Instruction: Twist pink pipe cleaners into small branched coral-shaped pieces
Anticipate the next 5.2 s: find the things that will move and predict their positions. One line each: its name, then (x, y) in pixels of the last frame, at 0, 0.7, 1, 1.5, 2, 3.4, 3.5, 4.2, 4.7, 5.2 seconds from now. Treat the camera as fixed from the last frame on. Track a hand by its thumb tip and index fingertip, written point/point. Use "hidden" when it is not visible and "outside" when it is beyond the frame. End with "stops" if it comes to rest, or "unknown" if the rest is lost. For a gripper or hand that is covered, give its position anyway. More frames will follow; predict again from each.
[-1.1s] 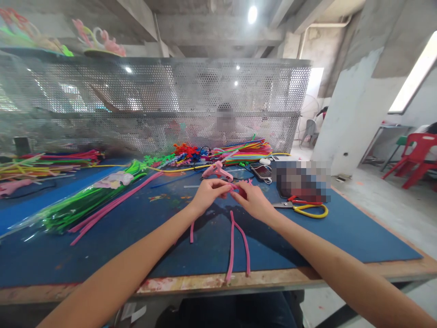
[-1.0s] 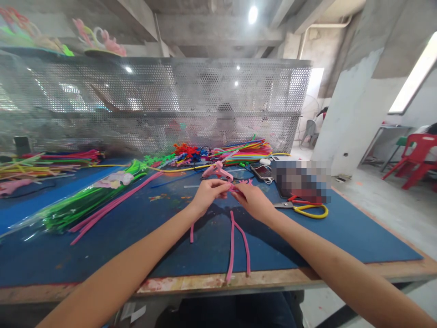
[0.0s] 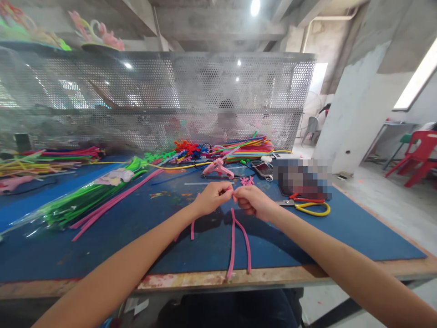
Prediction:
left hand: (234, 192)/(230, 200) (235, 194)/(236, 198) (235, 191)/(227, 198) (236, 193)/(235, 199) (239, 185)/(230, 196) (240, 187)/(236, 191) (239, 187)/(235, 191) (243, 187)/(239, 192) (240, 189)/(238, 190) (239, 185)/(233, 192)
right hand: (236, 195)/(238, 201) (240, 193)/(246, 196) (238, 199)/(242, 206) (238, 193)/(244, 196) (237, 195)/(241, 203) (239, 191)/(243, 195) (239, 189)/(244, 193) (239, 194)/(244, 199) (240, 191)/(245, 192) (238, 193)/(241, 200)

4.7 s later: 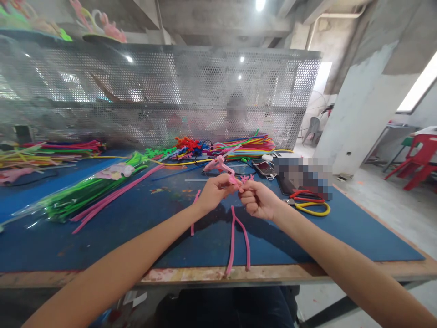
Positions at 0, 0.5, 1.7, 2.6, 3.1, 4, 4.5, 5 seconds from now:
left hand: (241, 186)/(239, 187) (240, 183)/(234, 189) (239, 182)/(234, 186) (235, 180)/(231, 186) (229, 176)/(228, 174) (236, 181)/(235, 183) (239, 185)/(237, 186) (241, 188)/(239, 186)
right hand: (241, 188)/(246, 190) (238, 190)/(241, 197) (236, 188)/(241, 193) (236, 187)/(235, 191) (234, 186)/(233, 193) (240, 178)/(240, 174) (238, 183)/(240, 184) (238, 182)/(238, 184)

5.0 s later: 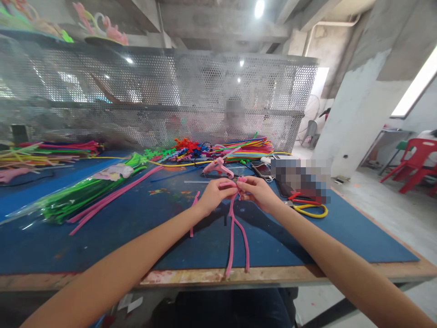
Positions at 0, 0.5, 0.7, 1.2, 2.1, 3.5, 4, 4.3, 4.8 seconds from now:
left hand: (240, 190)/(239, 188) (240, 192)/(236, 188) (240, 192)/(237, 187) (234, 185)/(233, 181) (240, 190)/(236, 186) (240, 187)/(236, 184) (240, 185)/(236, 180) (237, 183)/(233, 179) (237, 185)/(231, 182)
right hand: (237, 184)/(238, 186) (238, 188)/(237, 189) (237, 188)/(235, 188) (233, 196)/(227, 195) (243, 184)/(242, 187) (243, 184)/(241, 185) (240, 184)/(236, 185) (237, 184)/(233, 180) (238, 187)/(236, 188)

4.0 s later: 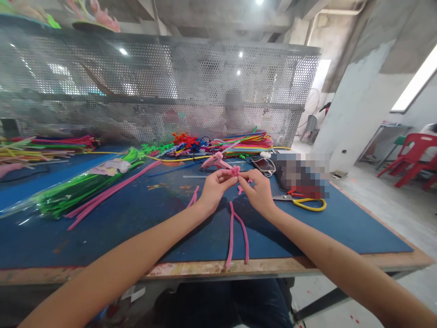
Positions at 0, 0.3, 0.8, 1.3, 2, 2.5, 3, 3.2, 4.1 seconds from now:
left hand: (239, 179)/(234, 175) (236, 178)/(232, 173) (236, 179)/(230, 177) (229, 177)/(232, 177) (231, 179)/(231, 181) (235, 176)/(236, 180) (234, 178)/(233, 175) (234, 178)/(233, 177) (240, 188)/(241, 179)
right hand: (239, 178)/(234, 179) (236, 178)/(232, 175) (237, 181)/(234, 182) (236, 181)/(239, 189) (235, 179)/(239, 188) (238, 178)/(235, 180) (234, 178)/(233, 180) (234, 179)/(234, 184) (240, 175)/(243, 187)

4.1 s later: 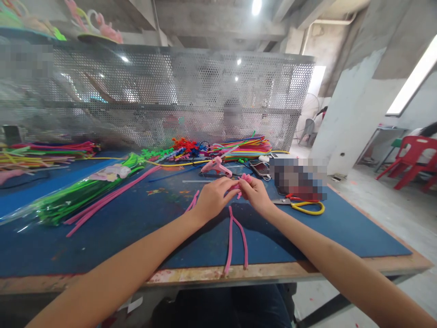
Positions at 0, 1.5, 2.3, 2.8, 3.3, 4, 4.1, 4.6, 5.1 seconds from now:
pink pipe cleaner coral piece: (241, 181) (242, 183) (240, 185) (235, 196) (238, 186) stops
left hand: (239, 192)/(240, 184) (234, 188)/(237, 185) (238, 185)/(237, 189) (235, 194)/(235, 196) (233, 182)/(230, 184) (233, 186)/(233, 188) (233, 186)/(233, 188) (234, 188)/(236, 186) (234, 191)/(235, 189)
right hand: (239, 179)/(242, 192) (237, 179)/(244, 189) (238, 186)/(241, 194) (236, 195)/(235, 197) (241, 175)/(233, 192) (234, 187)/(234, 196) stops

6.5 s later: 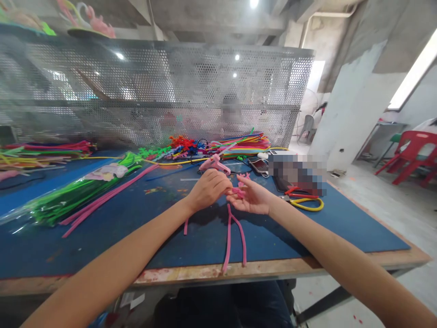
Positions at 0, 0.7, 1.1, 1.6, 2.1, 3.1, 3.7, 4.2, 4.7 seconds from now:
pink pipe cleaner coral piece: (238, 191) (231, 184) (239, 187) (231, 190) (237, 190) (233, 177) (235, 183) (236, 179) (237, 178)
left hand: (230, 188)/(229, 188) (232, 185)/(229, 192) (231, 186)/(231, 185) (230, 190)/(223, 188) (229, 190)/(221, 188) (228, 179)/(221, 184) (236, 186)/(235, 184) (231, 181)/(228, 182) (231, 182)/(231, 180)
right hand: (237, 179)/(230, 192) (234, 189)/(232, 192) (239, 177)/(234, 192) (235, 192)/(231, 196) (237, 178)/(231, 190) (240, 178)/(236, 179) (234, 182)/(235, 183) (243, 170)/(240, 177) (241, 175)/(239, 179)

